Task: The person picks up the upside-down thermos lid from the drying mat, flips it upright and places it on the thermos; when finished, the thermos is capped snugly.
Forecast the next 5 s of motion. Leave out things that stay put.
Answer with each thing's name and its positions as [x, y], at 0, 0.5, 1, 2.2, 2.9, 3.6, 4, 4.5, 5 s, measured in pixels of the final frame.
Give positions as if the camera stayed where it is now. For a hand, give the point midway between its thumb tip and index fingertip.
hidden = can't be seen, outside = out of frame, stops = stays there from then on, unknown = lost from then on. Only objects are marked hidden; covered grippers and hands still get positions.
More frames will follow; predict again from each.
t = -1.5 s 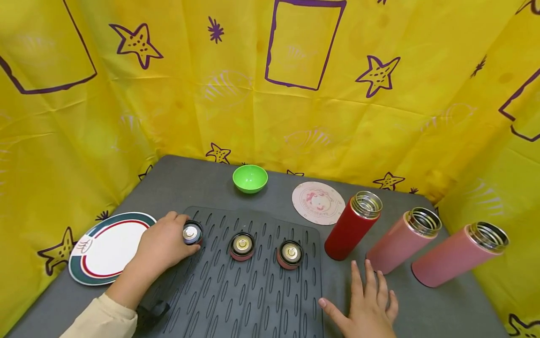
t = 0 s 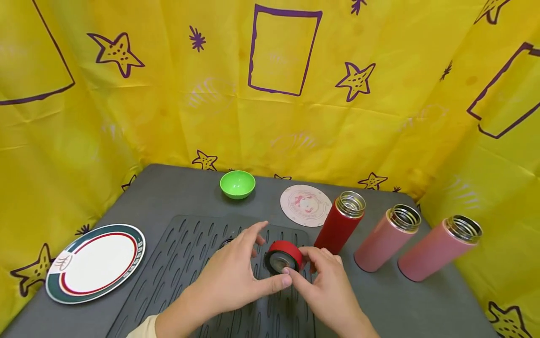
red thermos lid: [284, 257] [290, 256] [311, 226] [354, 200] stops
left hand: [277, 252] [293, 260] [316, 230] [356, 201] stops
right hand: [285, 268] [298, 262] [348, 235] [338, 225] stops

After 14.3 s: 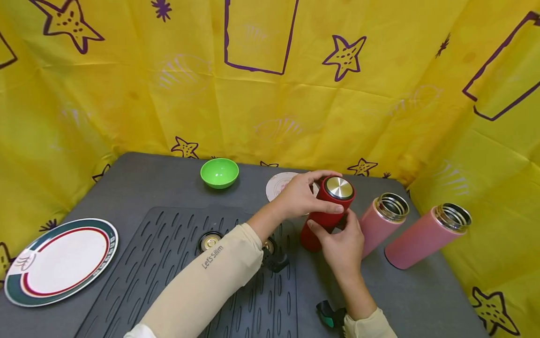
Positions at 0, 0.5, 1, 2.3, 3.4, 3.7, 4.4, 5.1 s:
pink thermos lid: [210, 243] [210, 243] [210, 243] hidden [209, 245] [209, 245] [226, 245] [257, 263]
left hand: [340, 193] [339, 191] [340, 192] [258, 213] [206, 247] [206, 246] [226, 249] [259, 269]
right hand: [323, 215] [323, 215] [323, 217] [320, 248] [279, 253] [277, 254] [275, 256] [262, 270]

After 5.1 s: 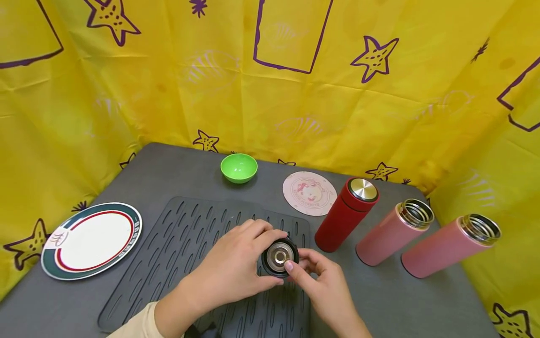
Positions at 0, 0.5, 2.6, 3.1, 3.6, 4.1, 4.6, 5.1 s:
pink thermos lid: [279, 257] [287, 257] [443, 220] [432, 205] [425, 207] stops
left hand: [281, 263] [288, 263] [446, 225] [435, 206] [425, 206] [421, 205] [425, 205] [426, 207]

